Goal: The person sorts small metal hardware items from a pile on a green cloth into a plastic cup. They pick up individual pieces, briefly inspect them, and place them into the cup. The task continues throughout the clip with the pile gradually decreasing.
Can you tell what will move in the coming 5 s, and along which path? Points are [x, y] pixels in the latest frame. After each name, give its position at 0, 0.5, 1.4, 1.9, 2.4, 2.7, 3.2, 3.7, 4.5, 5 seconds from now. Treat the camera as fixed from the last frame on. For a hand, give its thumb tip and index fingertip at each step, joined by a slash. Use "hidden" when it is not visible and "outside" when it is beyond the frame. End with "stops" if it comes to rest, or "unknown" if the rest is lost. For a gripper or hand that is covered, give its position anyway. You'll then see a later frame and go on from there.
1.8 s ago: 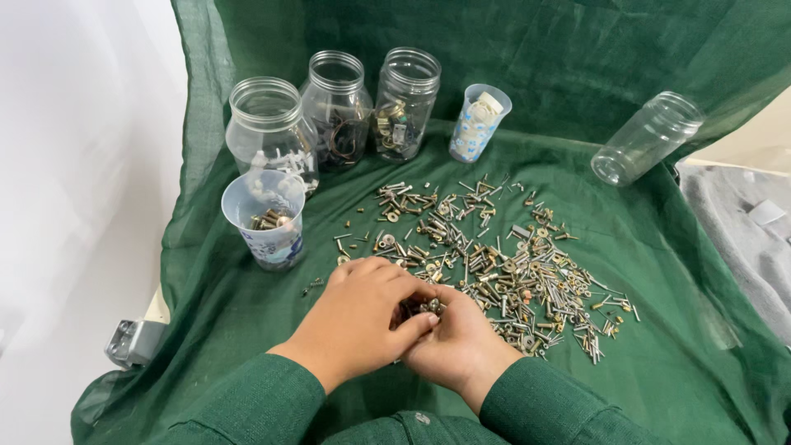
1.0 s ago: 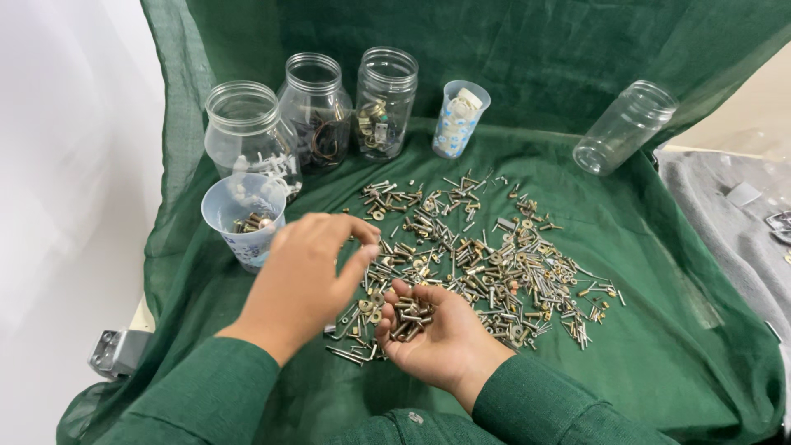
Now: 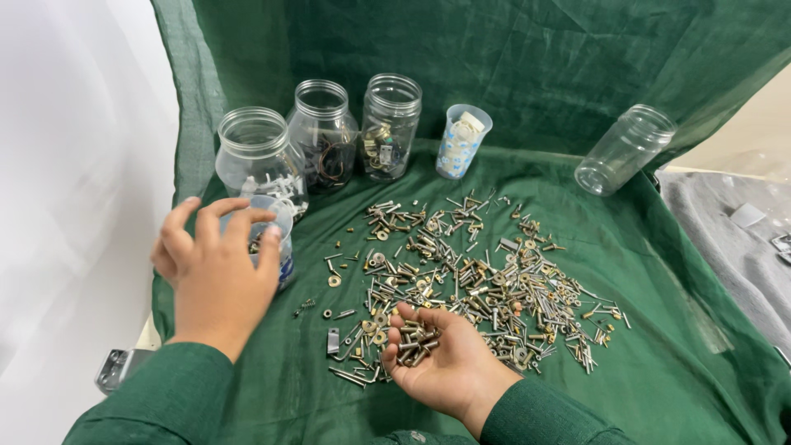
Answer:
handful of metal screws and bolts: [415, 341] [406, 350] [399, 346] [402, 353] [402, 349] [406, 353] [403, 357] [403, 356] [410, 350] [410, 351]
small brass screw: hidden hidden [375, 292] [259, 208] hidden hidden hidden hidden hidden hidden
brass-headed screw: hidden hidden hidden hidden hidden hidden hidden [391, 336] [260, 222] hidden
left hand: [274, 236]/[267, 224] [403, 334]/[401, 314] [367, 296]/[361, 283] [262, 219]/[253, 209] [365, 292]/[368, 269] [391, 332]/[386, 320] [385, 349]/[381, 336] [385, 343]/[387, 326] [261, 235]/[260, 215] [375, 287]/[381, 264]
right hand: [416, 311]/[400, 309] [415, 318]/[390, 313] [403, 301]/[377, 311] [404, 317]/[376, 310] [398, 325]/[384, 310] [403, 321]/[386, 317] [401, 328]/[382, 324] [398, 325]/[386, 320] [411, 320]/[392, 317] [408, 316]/[390, 314]

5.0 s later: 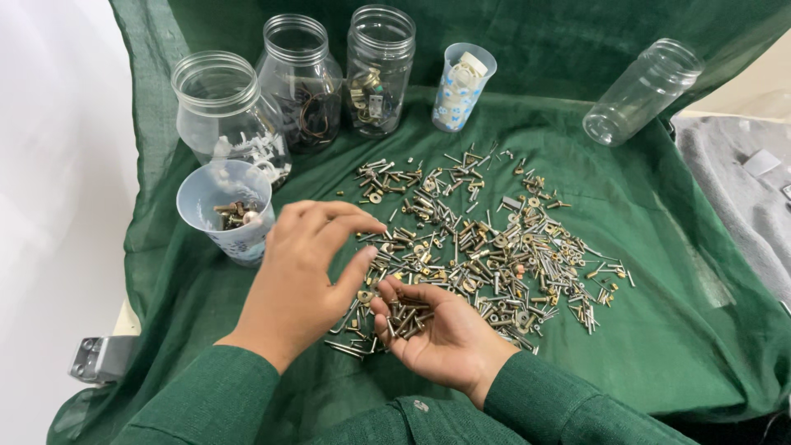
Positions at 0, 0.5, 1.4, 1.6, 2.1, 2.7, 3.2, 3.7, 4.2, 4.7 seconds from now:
handful of metal screws and bolts: [407, 318] [402, 326] [416, 322] [444, 322] [472, 318] [469, 319] [464, 319] [459, 320] [460, 316] [434, 327]
small metal fastener: hidden hidden hidden hidden hidden hidden [415, 258] [255, 186] hidden hidden
left hand: [368, 256]/[374, 231] [391, 304]/[392, 276] [272, 202]/[244, 164] [335, 244]/[331, 210] [396, 302]/[397, 287] [417, 322]/[416, 308] [412, 267]/[398, 259] [249, 198]/[239, 197] [340, 231]/[347, 218] [419, 307]/[422, 286]
right hand: [404, 282]/[385, 281] [406, 279]/[391, 286] [426, 285]/[403, 283] [449, 291]/[434, 283] [479, 292]/[468, 281] [475, 293]/[461, 282] [469, 292]/[454, 283] [465, 295]/[450, 283] [460, 298]/[444, 278] [431, 296]/[415, 298]

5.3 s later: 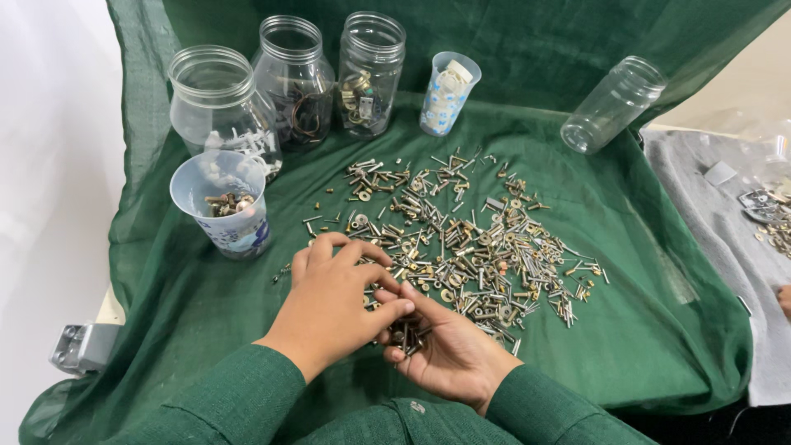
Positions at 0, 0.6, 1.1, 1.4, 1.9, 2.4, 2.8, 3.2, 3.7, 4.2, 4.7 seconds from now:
handful of metal screws and bolts: [407, 335] [415, 329] [420, 332] [418, 337] [414, 338] [401, 351] [405, 355] [412, 341] [416, 333] [414, 329] [424, 332]
steel bolt: hidden hidden hidden hidden hidden hidden [398, 325] [317, 211] hidden hidden hidden
left hand: [403, 309]/[391, 287] [336, 235]/[329, 221] [248, 213]/[241, 193] [277, 224]/[258, 181] [273, 218]/[247, 199] [392, 325]/[397, 266] [389, 341]/[391, 315] [323, 231]/[310, 203] [227, 206]/[211, 184] [362, 258]/[370, 239] [431, 299]/[433, 275]
right hand: [413, 285]/[379, 295] [418, 306]/[399, 298] [415, 298]/[392, 294] [415, 297]/[395, 302] [411, 302]/[385, 301] [399, 306]/[377, 316] [397, 313]/[378, 326] [410, 309]/[378, 304] [412, 312]/[410, 311] [413, 301]/[391, 294] [423, 307]/[413, 308]

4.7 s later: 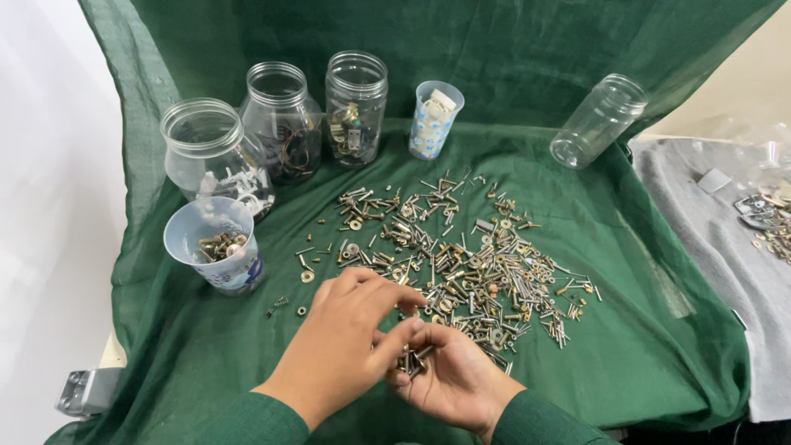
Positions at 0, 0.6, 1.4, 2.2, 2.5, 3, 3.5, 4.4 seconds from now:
handful of metal screws and bolts: [413, 358] [453, 325] [444, 334] [433, 332] [428, 330] [429, 331] [425, 338] [427, 329]
small steel screw: hidden hidden [431, 298] [238, 195] hidden hidden hidden hidden
left hand: [411, 329]/[414, 304] [453, 309]/[448, 286] [426, 303]/[417, 300] [240, 210]/[230, 196] [341, 239]/[342, 216] [415, 318]/[414, 280] [412, 328]/[405, 302] [230, 190]/[215, 179]
right hand: [412, 332]/[401, 335] [442, 294]/[432, 300] [435, 288]/[425, 309] [429, 305]/[407, 298] [423, 305]/[411, 301] [421, 294]/[408, 293] [414, 300]/[402, 300] [434, 310]/[403, 293]

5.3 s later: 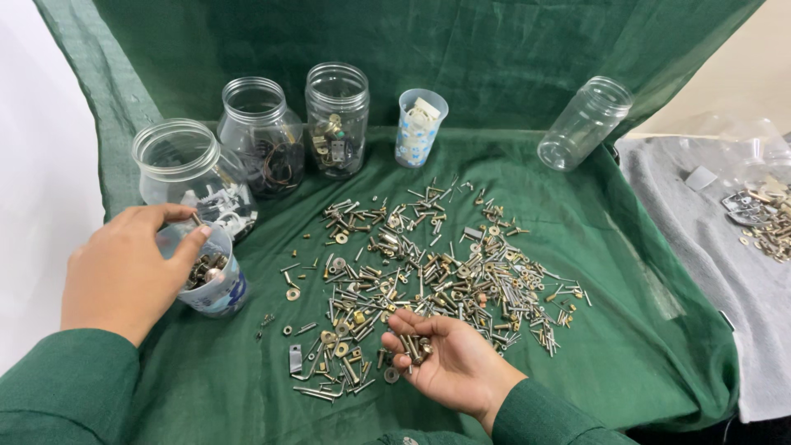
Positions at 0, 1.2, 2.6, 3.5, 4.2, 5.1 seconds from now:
handful of metal screws and bolts: [417, 347] [408, 350] [413, 355] [412, 357] [415, 356] [438, 333]
small metal bolt: hidden [400, 322] [217, 220] [197, 248] hidden hidden
left hand: [201, 234]/[184, 222] [391, 330]/[393, 318] [216, 238]/[206, 230] [196, 261]/[187, 257] [391, 320]/[394, 294] [423, 305]/[417, 291]
right hand: [419, 327]/[400, 313] [403, 319]/[385, 316] [406, 335]/[385, 318] [407, 329]/[399, 328] [416, 318]/[394, 327] [439, 288]/[416, 300]

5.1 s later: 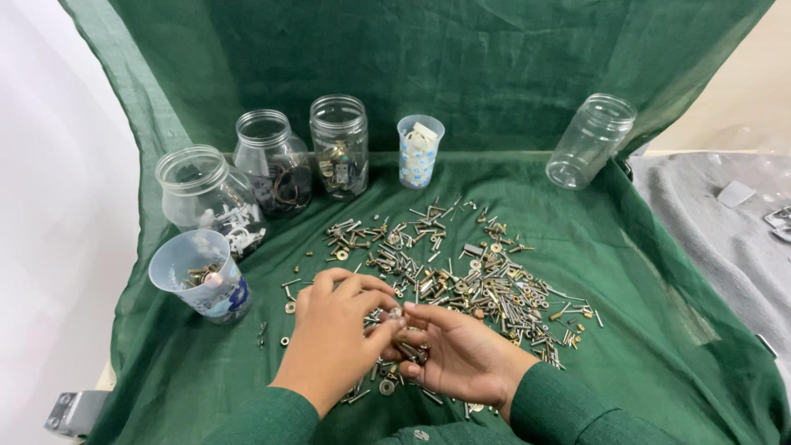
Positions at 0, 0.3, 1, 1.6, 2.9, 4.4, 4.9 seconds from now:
handful of metal screws and bolts: [412, 351] [422, 350] [427, 349] [432, 346] [426, 345] stops
silver bolt: [395, 313] [293, 254] [174, 235] hidden hidden hidden hidden
silver screw: hidden hidden hidden hidden [419, 339] [156, 235] hidden
left hand: [394, 322]/[390, 309] [297, 263]/[296, 258] [174, 247]/[172, 229] [324, 293]/[319, 270] [410, 348]/[410, 334] [148, 245]/[146, 238] [229, 251]/[212, 228]
right hand: [414, 307]/[392, 318] [420, 331]/[394, 320] [427, 324]/[398, 317] [429, 340]/[397, 313] [427, 325]/[404, 301] [432, 336]/[401, 310] [436, 344]/[406, 309]

